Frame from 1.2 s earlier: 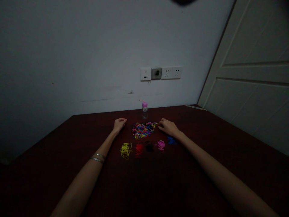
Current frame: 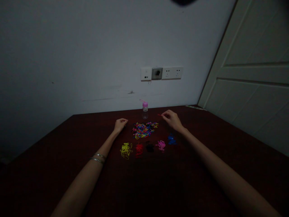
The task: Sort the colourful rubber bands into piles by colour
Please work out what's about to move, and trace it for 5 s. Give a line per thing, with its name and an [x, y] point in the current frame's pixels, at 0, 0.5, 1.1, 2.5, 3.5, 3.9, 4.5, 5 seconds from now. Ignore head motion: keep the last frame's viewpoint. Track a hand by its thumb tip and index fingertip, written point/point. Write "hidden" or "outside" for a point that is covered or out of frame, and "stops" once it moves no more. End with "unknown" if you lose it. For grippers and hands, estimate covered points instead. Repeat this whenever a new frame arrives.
red rubber band: [159, 115] [158, 117] [140, 145] hidden hidden hidden hidden hidden
black rubber band: hidden hidden hidden hidden [131, 131] [129, 121] [141, 125] [147, 140]
left hand: [128, 120]/[128, 122] [128, 121]/[128, 122] [128, 121]/[128, 122] [130, 127]/[131, 127] [131, 130]/[131, 130] [129, 120]/[128, 121] [140, 123]/[141, 124] [146, 138]/[147, 140]
right hand: [163, 116]/[162, 117] [161, 117]/[160, 118] [143, 144]/[143, 145] [175, 121]/[174, 122] stops

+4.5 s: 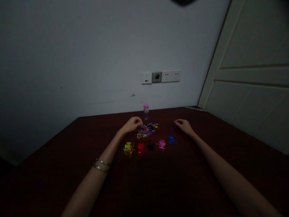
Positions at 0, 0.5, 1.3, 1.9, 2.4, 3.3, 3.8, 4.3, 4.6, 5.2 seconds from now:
black rubber band: [143, 126] [148, 140] hidden hidden hidden hidden hidden hidden hidden hidden
black rubber band: hidden hidden hidden hidden [160, 126] [157, 126] [153, 145] [154, 144] [153, 144] hidden
left hand: [142, 124]/[142, 124] [147, 138]/[148, 140] [136, 125]/[136, 126] [124, 124]/[123, 125] [125, 124]/[124, 126] [124, 126]/[124, 127] [124, 126]/[125, 127] [124, 127]/[125, 127] [124, 127]/[125, 127] [133, 133]/[133, 133]
right hand: [175, 122]/[174, 123] [175, 122]/[175, 124] [168, 125]/[167, 125] [160, 126]/[159, 125] [161, 126]/[160, 126] [159, 125]/[158, 126] [158, 146]/[157, 147] [159, 144]/[157, 144] [159, 144]/[157, 143] [174, 128]/[173, 128]

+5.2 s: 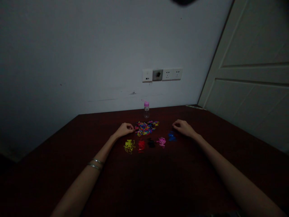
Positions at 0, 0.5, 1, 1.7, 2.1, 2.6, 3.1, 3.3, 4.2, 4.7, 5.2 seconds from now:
blue rubber band: hidden [137, 133] [137, 133] [157, 129] [170, 136] hidden hidden hidden hidden hidden hidden
left hand: [133, 130]/[134, 131] [136, 134]/[136, 134] [135, 134]/[136, 135] [155, 130]/[156, 131] [168, 135]/[170, 136] [154, 119]/[152, 121] [126, 117]/[129, 120] stops
right hand: [174, 126]/[173, 127] [175, 126]/[173, 127] [175, 126]/[173, 127] [175, 126]/[173, 126] [174, 126]/[173, 126] [174, 126]/[173, 126] [174, 126]/[173, 127] [173, 126]/[171, 125] [159, 125]/[158, 124] [159, 123]/[158, 123] [158, 121]/[157, 121]

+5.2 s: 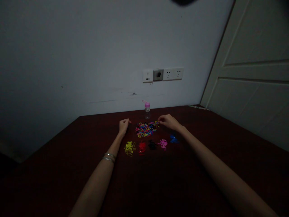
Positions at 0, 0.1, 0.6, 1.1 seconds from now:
yellow rubber band: [157, 122] [156, 123] [155, 120] [152, 114]
right hand: [160, 122]/[158, 122] [160, 123]/[158, 123] [157, 119]/[155, 120] [155, 113]/[153, 113]

